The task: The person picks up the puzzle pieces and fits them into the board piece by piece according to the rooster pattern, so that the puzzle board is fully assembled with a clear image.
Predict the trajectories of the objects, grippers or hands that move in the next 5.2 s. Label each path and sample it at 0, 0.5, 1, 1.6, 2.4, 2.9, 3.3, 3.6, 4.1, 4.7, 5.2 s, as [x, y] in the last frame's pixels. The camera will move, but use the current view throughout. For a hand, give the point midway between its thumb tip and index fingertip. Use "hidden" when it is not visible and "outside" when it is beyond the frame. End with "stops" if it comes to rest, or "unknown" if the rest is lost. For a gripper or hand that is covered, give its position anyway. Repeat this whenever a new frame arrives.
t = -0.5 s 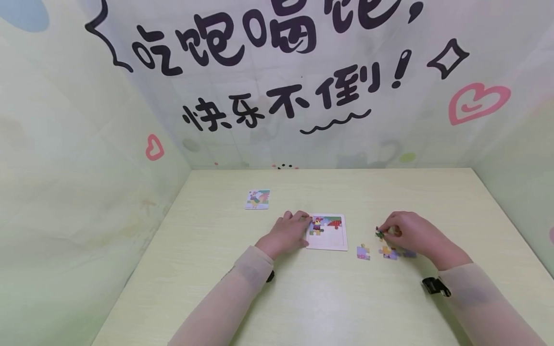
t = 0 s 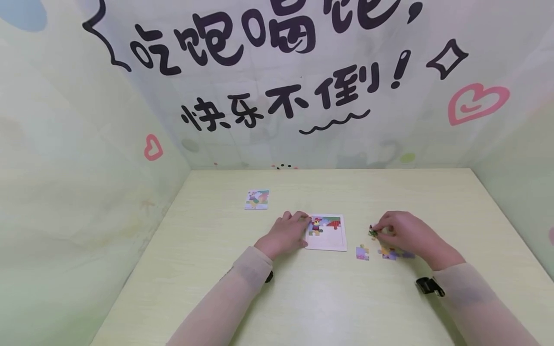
green rooster-body puzzle piece: [374, 232] [356, 230] [344, 232] [333, 230] [326, 231] stops
right hand: [379, 236] [362, 236] [350, 237] [338, 236] [330, 235] [330, 236] [329, 236] [329, 237] [342, 236] [362, 235] [379, 231]

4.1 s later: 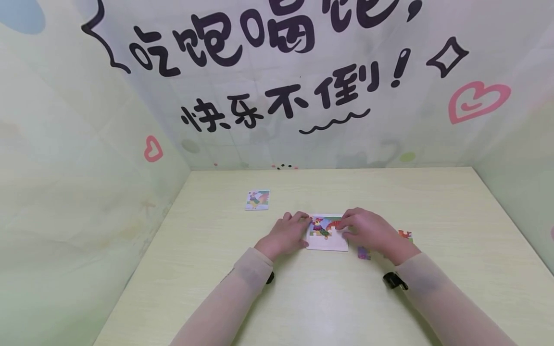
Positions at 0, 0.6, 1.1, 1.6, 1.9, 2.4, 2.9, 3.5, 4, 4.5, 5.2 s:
red-orange rooster-tail puzzle piece: [405, 235] [405, 235] [405, 235] [405, 235] [405, 236] [404, 236] [404, 235] [396, 228] [383, 227] [370, 228] [357, 233]
right hand: [343, 235] [363, 235] [381, 231] [401, 230] [409, 235] [410, 238] [411, 239] [405, 235] [391, 235] [380, 235] [365, 238]

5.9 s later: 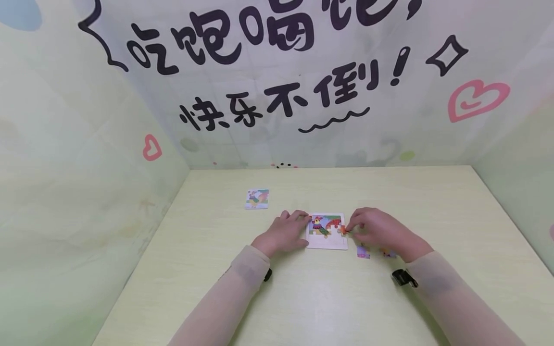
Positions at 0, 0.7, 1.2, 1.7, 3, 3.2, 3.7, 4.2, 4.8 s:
right hand: [353, 237] [343, 236] [342, 236] [340, 235] [354, 240] [359, 242] [364, 250] [364, 256] [364, 255]

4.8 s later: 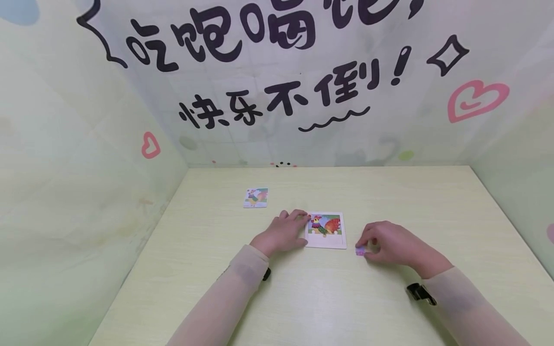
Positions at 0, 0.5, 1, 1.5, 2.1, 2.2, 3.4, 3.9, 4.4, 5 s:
purple-pink corner puzzle piece: [361, 250] [353, 244] [340, 238] [331, 237] [319, 238] [318, 238] [313, 239] stops
right hand: [363, 254] [355, 248] [341, 242] [333, 240] [321, 242] [321, 242] [317, 243] [323, 241] [337, 239] [362, 239]

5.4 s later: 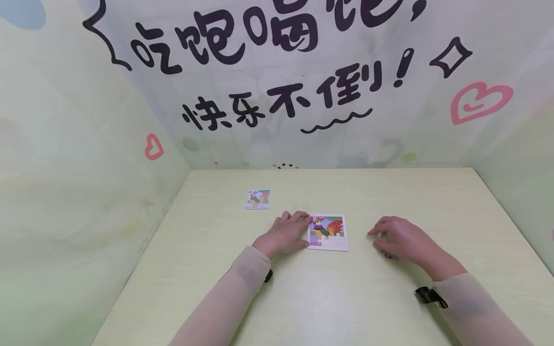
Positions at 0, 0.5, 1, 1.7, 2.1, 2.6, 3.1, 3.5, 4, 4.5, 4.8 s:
yellow and purple puzzle piece: [390, 256] [390, 256] [390, 251] [391, 251] [385, 250] [372, 246] [358, 244] [348, 243] [336, 241] [329, 242] [328, 242]
right hand: [375, 242] [385, 247] [391, 254] [393, 255] [387, 254] [374, 251] [359, 248] [349, 248] [338, 246] [331, 246] [330, 246]

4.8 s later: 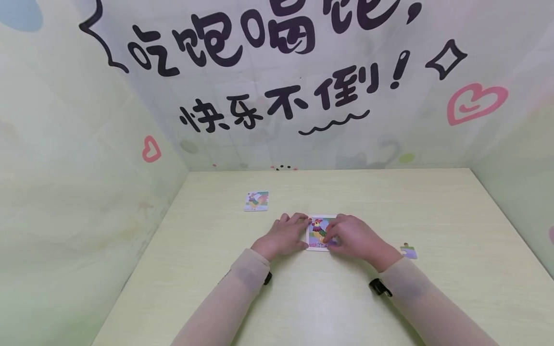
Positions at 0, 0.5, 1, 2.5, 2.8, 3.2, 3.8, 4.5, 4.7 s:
right hand: [328, 247] [327, 248] [340, 242] [384, 240] [394, 241] [403, 244] [406, 253] stops

